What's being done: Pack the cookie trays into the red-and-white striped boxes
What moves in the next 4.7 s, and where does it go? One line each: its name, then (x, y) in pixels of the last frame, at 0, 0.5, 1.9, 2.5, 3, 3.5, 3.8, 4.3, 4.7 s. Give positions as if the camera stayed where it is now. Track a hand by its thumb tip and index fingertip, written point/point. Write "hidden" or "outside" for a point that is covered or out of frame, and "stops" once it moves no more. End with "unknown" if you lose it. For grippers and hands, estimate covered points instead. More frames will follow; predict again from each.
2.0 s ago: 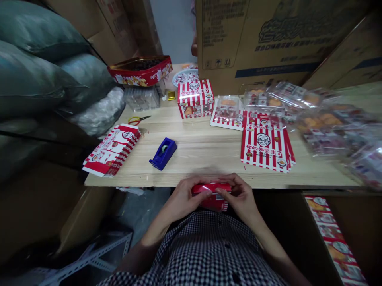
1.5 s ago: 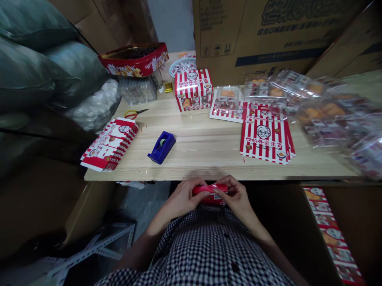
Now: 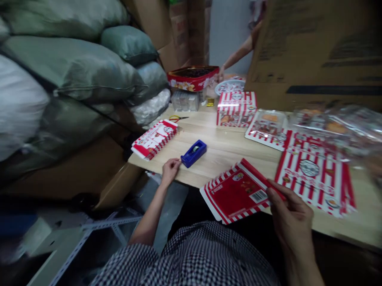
red-and-white striped box: (237, 191) (261, 177) (250, 194) (236, 171) (235, 171) (240, 170) (252, 170) (266, 176) (235, 171)
clear wrapped cookie tray: outside outside outside outside outside outside outside (243, 171) (186, 172)
left hand: (182, 163)/(180, 166) (256, 178)/(249, 159) (243, 192)/(245, 174) (233, 165)/(233, 162) (230, 162)/(228, 152) (231, 165)/(231, 155) (247, 174)/(249, 162) (238, 193)/(236, 178) (173, 169)/(170, 163)
right hand: (271, 192)/(273, 183) (271, 196)/(270, 184) (292, 188)/(289, 186) (265, 184)/(268, 178) outside outside outside (255, 196)/(254, 181) (239, 191)/(230, 157)

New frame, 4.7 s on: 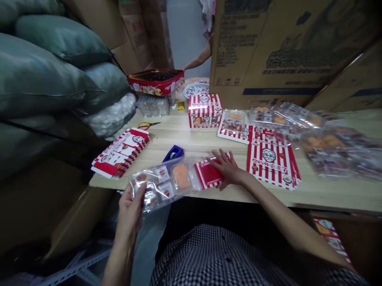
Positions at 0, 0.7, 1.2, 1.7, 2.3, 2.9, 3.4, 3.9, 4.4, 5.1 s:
red-and-white striped box: (214, 171) (222, 195) (222, 196) (222, 195) (221, 192) (226, 193) (225, 190) (226, 190) (226, 189) (225, 186)
clear wrapped cookie tray: (164, 184) (176, 199) (177, 197) (178, 196) (177, 195) (186, 194) (185, 184) (185, 184) (185, 184) (182, 187)
left hand: (148, 184)/(145, 177) (165, 191)/(164, 186) (166, 187)/(163, 182) (168, 188)/(164, 183) (164, 192)/(159, 185) (176, 188)/(174, 182) (139, 162)/(122, 153) (119, 149)/(114, 151) (137, 162)/(129, 154) (175, 203)/(175, 200)
right hand: (220, 189)/(207, 158) (225, 218)/(207, 185) (221, 217)/(207, 186) (221, 214)/(207, 185) (216, 206)/(210, 180) (219, 205)/(213, 181) (216, 198)/(214, 176) stops

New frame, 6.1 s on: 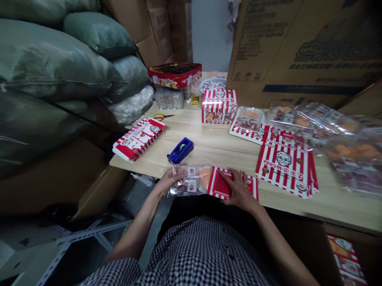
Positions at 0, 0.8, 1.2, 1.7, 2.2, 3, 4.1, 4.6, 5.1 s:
red-and-white striped box: (232, 184) (238, 184) (238, 183) (238, 183) (240, 187) (238, 181) (239, 171) (238, 171) (224, 169)
clear wrapped cookie tray: (191, 180) (201, 177) (201, 175) (200, 174) (200, 175) (224, 162) (239, 160) (238, 160) (223, 159)
left hand: (185, 175)/(185, 167) (197, 172)/(192, 160) (213, 170)/(216, 165) (190, 169)/(186, 161) (182, 170)/(179, 164) (226, 174)/(228, 157) (140, 149)/(135, 144) (140, 147)/(133, 143) (224, 168)/(224, 159)
right hand: (224, 198)/(220, 172) (230, 197)/(226, 171) (230, 197)/(226, 170) (230, 196)/(226, 171) (229, 201)/(228, 174) (222, 191)/(241, 165) (219, 181)/(261, 166) (218, 179)/(259, 165) (236, 178)/(257, 161)

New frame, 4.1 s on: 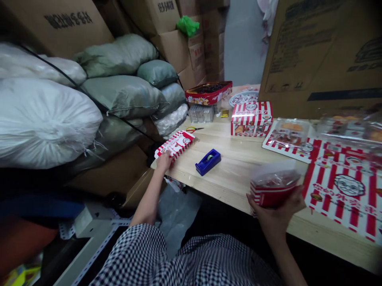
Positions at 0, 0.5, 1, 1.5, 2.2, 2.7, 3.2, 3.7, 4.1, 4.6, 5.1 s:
red-and-white striped box: (273, 189) (273, 188) (254, 183) (255, 182) (254, 183) (257, 180) (245, 233) (244, 229) stops
clear wrapped cookie tray: (275, 177) (274, 176) (255, 173) (256, 174) (254, 177) (259, 173) hidden hidden hidden hidden hidden
left hand: (174, 155)/(171, 151) (174, 154)/(170, 150) (254, 181)/(254, 172) (243, 172)/(246, 174) (235, 170)/(247, 164) (243, 167)/(248, 165) (241, 200)/(246, 193) (237, 198)/(242, 196) (244, 200)/(248, 195) (242, 196)/(250, 199) (245, 199)/(251, 199)
right hand: (248, 196)/(304, 187) (247, 194)/(301, 185) (268, 195)/(297, 179) (273, 173)/(274, 171) (268, 175)/(269, 173) (288, 177)/(273, 170) (268, 212)/(266, 206) (269, 209)/(264, 204) (258, 206)/(254, 197) (260, 207)/(252, 199) (259, 204)/(253, 197)

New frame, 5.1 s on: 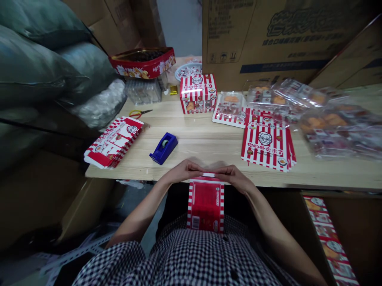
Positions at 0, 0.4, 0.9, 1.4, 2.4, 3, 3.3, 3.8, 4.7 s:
left hand: (204, 176)/(209, 173) (203, 178)/(207, 177) (202, 179)/(206, 179) (201, 180)/(207, 181) unknown
right hand: (215, 176)/(210, 172) (216, 179)/(209, 174) (216, 181)/(208, 176) (218, 182)/(210, 176) (218, 184)/(211, 167) (223, 185)/(214, 177) (222, 185)/(213, 177) (220, 184)/(211, 177) (211, 185)/(204, 177)

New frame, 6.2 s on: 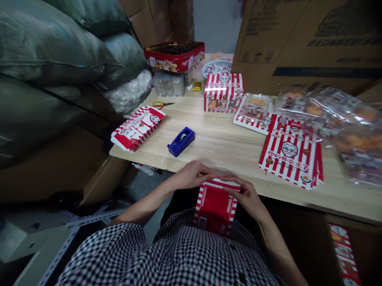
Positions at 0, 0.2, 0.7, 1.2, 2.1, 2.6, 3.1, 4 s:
red-and-white striped box: (216, 207) (212, 203) (211, 207) (213, 204) (220, 198) (219, 188) (225, 192) (223, 190)
left hand: (214, 179)/(216, 181) (206, 181)/(212, 177) (222, 181)/(221, 180) (222, 179)/(224, 180) (214, 184)/(223, 172) unknown
right hand: (224, 188)/(221, 180) (228, 187)/(223, 177) (229, 185)/(224, 181) (231, 185)/(226, 178) (234, 184)/(228, 177) (235, 184)/(232, 176) (241, 187)/(238, 176) (241, 186)/(239, 176)

